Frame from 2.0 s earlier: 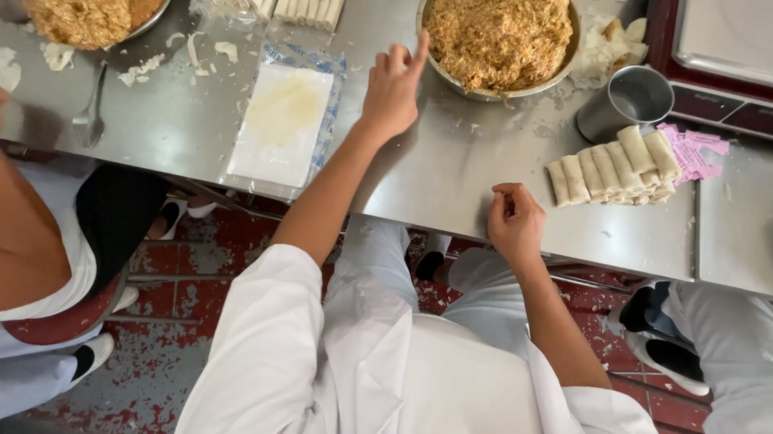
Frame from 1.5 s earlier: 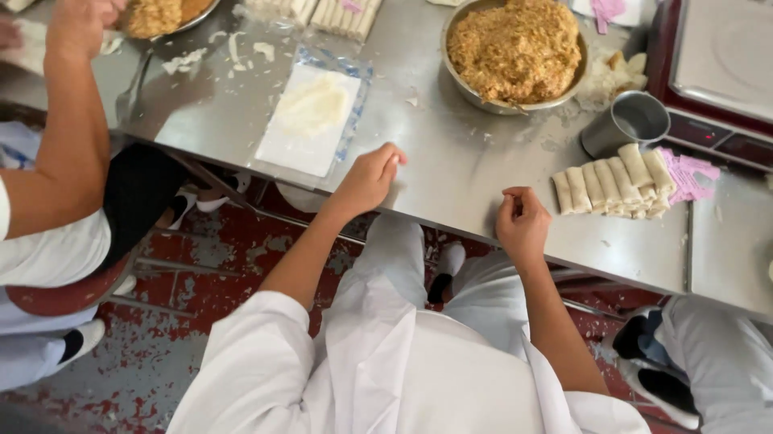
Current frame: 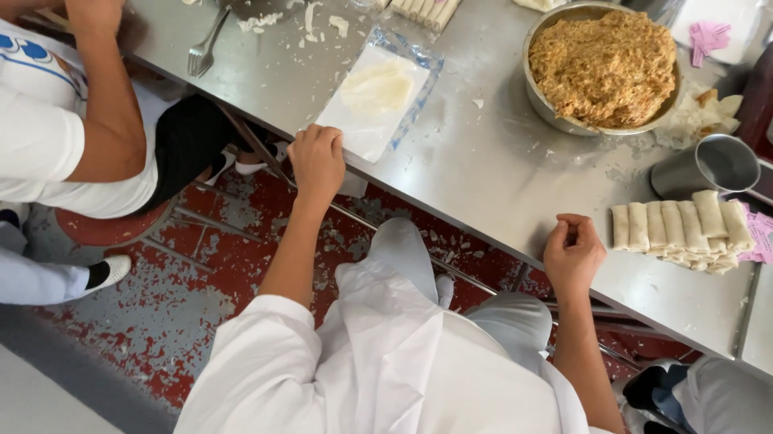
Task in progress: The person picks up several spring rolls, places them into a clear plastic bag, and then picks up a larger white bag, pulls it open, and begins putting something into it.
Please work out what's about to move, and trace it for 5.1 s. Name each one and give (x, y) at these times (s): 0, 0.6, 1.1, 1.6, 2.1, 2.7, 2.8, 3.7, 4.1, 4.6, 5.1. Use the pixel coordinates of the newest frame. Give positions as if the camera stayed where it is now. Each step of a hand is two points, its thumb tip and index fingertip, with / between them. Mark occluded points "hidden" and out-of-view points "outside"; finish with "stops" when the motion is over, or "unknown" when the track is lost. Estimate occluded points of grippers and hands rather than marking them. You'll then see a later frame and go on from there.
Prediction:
clear plastic bag: hidden (455, 270) (491, 202) (501, 202) (505, 203) (509, 206) (511, 205) (510, 201) (510, 196) (478, 243) (485, 237)
left hand: (338, 140)/(337, 141) (461, 210)/(462, 229) (507, 285)/(507, 256) (500, 271)/(501, 251) (500, 257)/(486, 261) (502, 267)/(499, 262) (500, 263)/(504, 256) (499, 261)/(494, 268) (497, 258)/(495, 261) (515, 275)/(509, 276) (517, 272)/(503, 272)
right hand: (566, 225)/(559, 223) (495, 289)/(481, 286) (518, 247)/(515, 275) (514, 260)/(503, 268) (521, 251)/(508, 267) (545, 248)/(528, 275) (554, 248)/(529, 269) (521, 258)/(510, 259) (525, 262)/(526, 260) (516, 256)/(502, 267) (534, 263)/(519, 261)

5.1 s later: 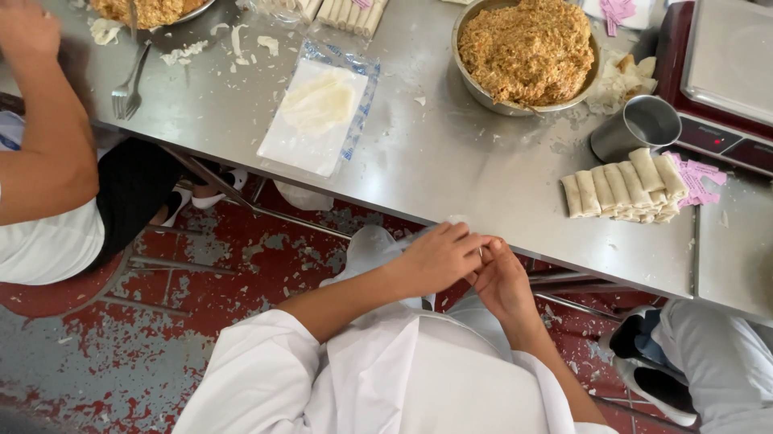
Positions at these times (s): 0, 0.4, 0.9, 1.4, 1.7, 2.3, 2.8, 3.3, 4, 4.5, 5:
clear plastic bag: (444, 229) (481, 201) (448, 204) (476, 192) (471, 193) (455, 197) (453, 201) (460, 188) (452, 188) (423, 232) (409, 232)
left hand: (479, 257)/(467, 260) (485, 249)/(508, 246) (480, 256)/(486, 256) (478, 253)/(482, 227) (481, 258)/(479, 241) (464, 247)/(466, 249) (466, 254)/(468, 253) (471, 249)/(470, 248) (475, 249)/(466, 254) (479, 265)/(478, 254) (483, 247)/(475, 246)
right hand: (496, 244)/(482, 244) (506, 243)/(515, 239) (500, 240)/(498, 228) (509, 230)/(496, 221) (507, 242)/(497, 229) (495, 245)/(485, 246) (495, 242)/(481, 246) (484, 243)/(488, 260) (485, 250)/(500, 272) (486, 248)/(488, 259) (496, 246)/(494, 247)

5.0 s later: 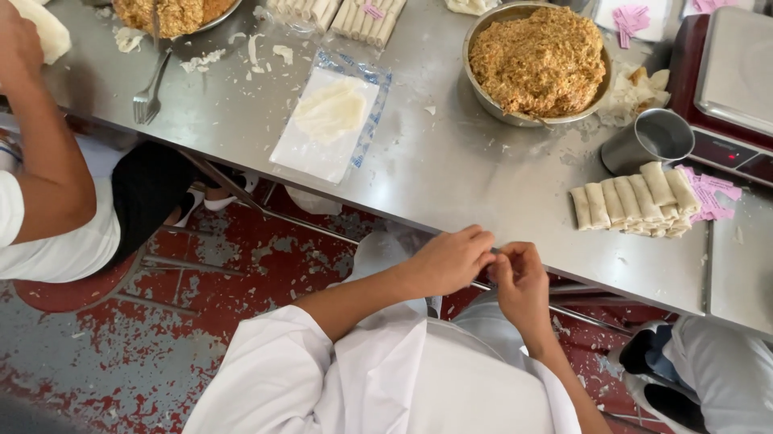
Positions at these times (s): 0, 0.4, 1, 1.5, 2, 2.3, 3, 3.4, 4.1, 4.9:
clear plastic bag: (417, 239) (441, 242) (461, 284) (433, 245) (458, 238) (454, 244) (470, 245) (493, 237) (504, 204) (508, 214)
left hand: (490, 256)/(482, 255) (490, 266)/(491, 269) (487, 249)/(481, 252) (487, 273)/(478, 270) (494, 266)/(490, 274) (485, 272)/(478, 280) (504, 261)/(500, 256) (481, 248)/(483, 252) (489, 246)/(474, 257) (492, 250)/(497, 243)
right hand: (503, 256)/(501, 257) (505, 255)/(497, 261) (518, 256)/(512, 264) (512, 258)/(500, 266) (504, 260)/(489, 262) (502, 265)/(492, 264) (522, 254)/(514, 244) (523, 248)/(506, 244) (508, 252)/(514, 276) (497, 264)/(496, 240)

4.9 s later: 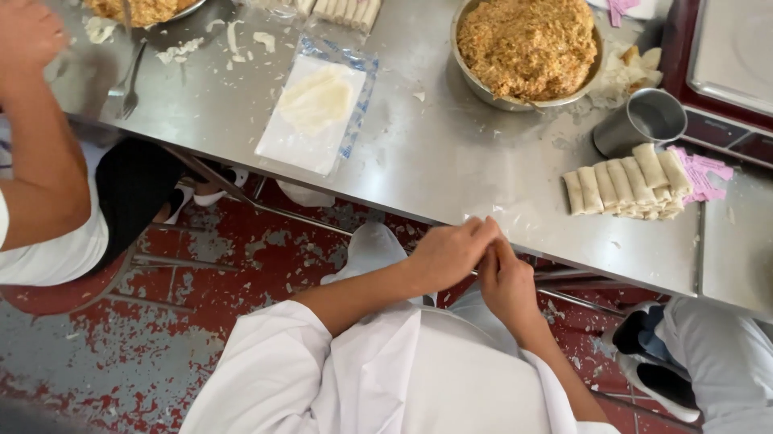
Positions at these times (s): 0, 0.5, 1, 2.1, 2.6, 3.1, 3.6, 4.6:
clear plastic bag: (498, 199) (487, 189) (503, 193) (540, 226) (508, 150) stops
bunch of four spring rolls: hidden hidden hidden hidden (579, 187) (577, 184) (552, 181) (529, 191)
left hand: (483, 236)/(488, 229) (496, 260)/(509, 252) (511, 286)/(519, 283) (481, 191)/(470, 171) (446, 150)/(435, 111) (473, 188)/(480, 174) (540, 184)/(548, 160) (536, 194)/(552, 175)
right hand: (489, 250)/(487, 225) (537, 215)/(508, 194) (547, 207)/(540, 175) (559, 204)/(538, 173) (600, 227)/(596, 218) (562, 204)/(593, 196) (547, 200)/(578, 199) (524, 214)/(558, 208)

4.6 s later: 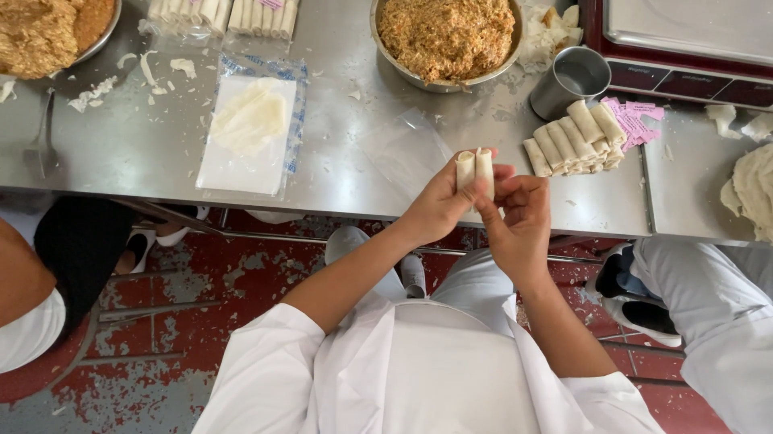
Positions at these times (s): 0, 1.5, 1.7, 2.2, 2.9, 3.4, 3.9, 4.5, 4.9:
clear plastic bag: (413, 154) (413, 154) (413, 154) (413, 154) (413, 154) (413, 154) (402, 151) (455, 152) (481, 169)
bunch of four spring rolls: (475, 175) (475, 168) (462, 169) (457, 176) (474, 172) (471, 188) (502, 226) (485, 194) (489, 185)
left hand: (481, 176)/(494, 154) (480, 169)/(482, 167) (484, 172)/(479, 168) (478, 179)/(480, 169) (483, 177)/(475, 174) (481, 179)/(466, 131) (459, 205)/(473, 180) (485, 219)/(480, 220) (507, 239)/(506, 241)
right hand: (475, 198)/(505, 186) (498, 185)/(507, 159) (496, 177)/(501, 159) (592, 136)/(587, 150) (503, 189)/(512, 157) (465, 212)/(498, 156) (522, 230)/(508, 199) (481, 224)/(499, 189) (480, 219)/(502, 179)

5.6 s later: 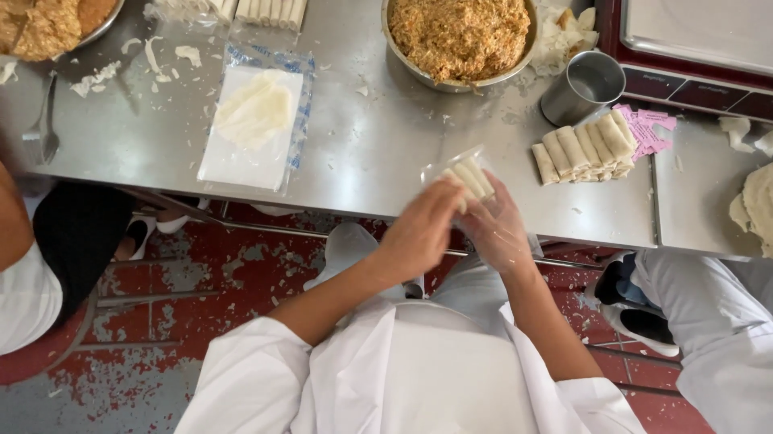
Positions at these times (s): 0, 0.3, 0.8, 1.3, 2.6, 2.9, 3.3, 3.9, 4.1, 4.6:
clear plastic bag: (477, 205) (471, 209) (463, 201) (460, 191) (467, 201) stops
bunch of four spring rolls: (467, 183) (450, 195) (435, 177) (433, 168) (419, 168) stops
pair of spring rolls: hidden hidden hidden hidden (466, 160) (472, 162) (495, 168) (523, 149) (630, 73) (614, 81)
left hand: (449, 229)/(470, 196) (412, 225)/(434, 190) (438, 237)/(469, 207) (419, 223)/(458, 197) (465, 167)/(464, 166) (472, 170)/(468, 149) (489, 178)/(485, 158) (472, 173)/(466, 130) (410, 168)/(408, 139) (399, 176)/(405, 162)
right hand: (458, 209)/(478, 169) (446, 226)/(461, 183) (444, 226)/(451, 179) (565, 214)/(548, 195) (560, 150)/(589, 146) (577, 141)/(582, 150) (509, 174)/(513, 161) (511, 167)/(533, 131) (622, 96)/(640, 73) (627, 86)/(617, 71)

